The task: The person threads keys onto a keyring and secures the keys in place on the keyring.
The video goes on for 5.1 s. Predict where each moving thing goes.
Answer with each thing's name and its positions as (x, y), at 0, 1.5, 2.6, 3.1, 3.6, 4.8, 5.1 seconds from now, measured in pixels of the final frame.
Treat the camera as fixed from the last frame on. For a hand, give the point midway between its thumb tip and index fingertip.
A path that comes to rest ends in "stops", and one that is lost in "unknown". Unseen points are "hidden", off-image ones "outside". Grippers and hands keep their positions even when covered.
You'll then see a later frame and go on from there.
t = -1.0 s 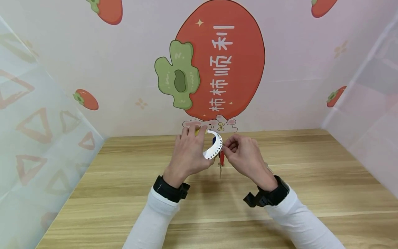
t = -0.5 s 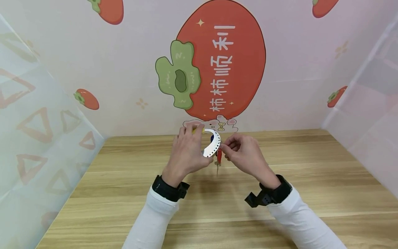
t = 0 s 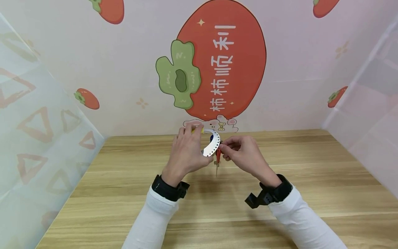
right hand: (217, 149) (219, 147) (221, 148) (222, 147) (223, 143) stops

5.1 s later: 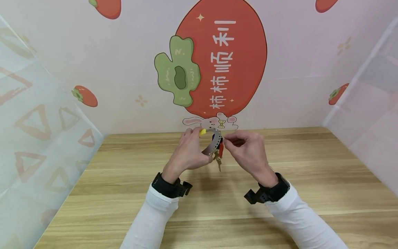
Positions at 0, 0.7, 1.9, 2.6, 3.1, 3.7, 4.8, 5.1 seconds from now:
right hand: (221, 140) (222, 143) (216, 144) (222, 148) (222, 150) (217, 143) (219, 145) (215, 149)

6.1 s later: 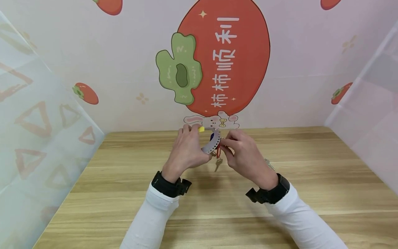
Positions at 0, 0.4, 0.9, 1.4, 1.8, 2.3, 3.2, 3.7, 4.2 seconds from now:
key with red tag: (219, 155) (219, 155) (216, 151) (223, 154) (225, 159) (225, 161) (223, 155) (225, 158) (222, 154)
right hand: (217, 148) (220, 151) (219, 142) (223, 142) (224, 146) (223, 148) (224, 142) (224, 146) (223, 142)

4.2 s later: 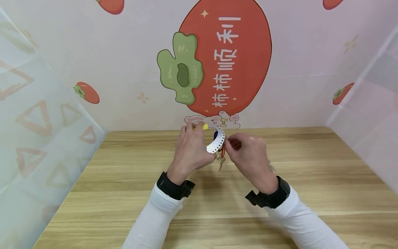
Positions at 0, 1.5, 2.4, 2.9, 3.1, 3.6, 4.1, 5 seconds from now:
key with red tag: (223, 154) (220, 161) (219, 162) (220, 166) (221, 162) (218, 159) (219, 162) (224, 158)
left hand: (206, 140) (205, 144) (208, 151) (206, 148) (206, 148) (203, 144) (203, 148) (206, 143)
right hand: (224, 142) (220, 148) (221, 152) (220, 153) (220, 152) (220, 149) (219, 152) (222, 147)

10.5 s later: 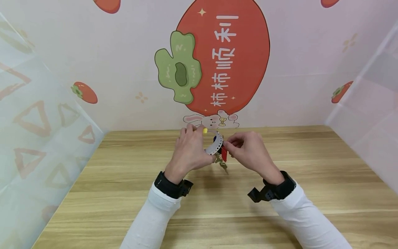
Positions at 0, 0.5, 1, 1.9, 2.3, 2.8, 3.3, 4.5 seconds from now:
right hand: (222, 146) (221, 146) (221, 147) (221, 151) (221, 150) (220, 149) (226, 147) (256, 160)

